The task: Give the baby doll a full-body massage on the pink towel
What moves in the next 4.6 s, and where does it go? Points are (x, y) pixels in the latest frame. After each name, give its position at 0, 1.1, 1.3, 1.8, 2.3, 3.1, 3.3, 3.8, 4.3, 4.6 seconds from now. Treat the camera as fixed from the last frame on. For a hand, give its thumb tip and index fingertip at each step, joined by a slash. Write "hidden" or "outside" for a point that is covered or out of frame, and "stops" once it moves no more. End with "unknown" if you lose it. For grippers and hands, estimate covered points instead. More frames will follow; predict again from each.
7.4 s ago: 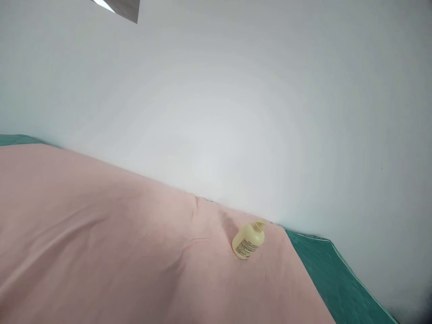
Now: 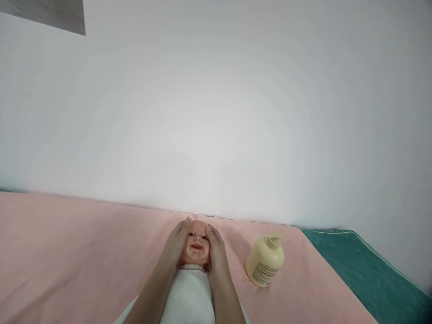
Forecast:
left hand: (192, 220)/(193, 221) (194, 223)/(193, 220) (197, 228)/(192, 220) (190, 222)/(192, 220) (195, 228)/(191, 220) (190, 221)/(192, 220) (194, 222)/(193, 220) (192, 224)/(192, 220) (194, 221)/(194, 221) (195, 228)/(192, 221)

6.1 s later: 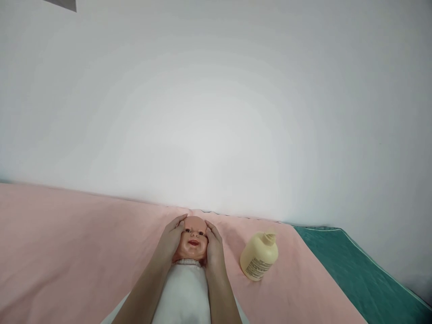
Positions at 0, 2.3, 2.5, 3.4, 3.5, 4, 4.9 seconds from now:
baby doll in white outfit: (186, 284) outside outside (189, 246) (189, 243) (184, 274) (181, 289)
right hand: (205, 228)/(204, 221) outside outside (195, 254)/(204, 232) (197, 250)/(204, 230) (203, 249)/(209, 233) (202, 252)/(209, 232)

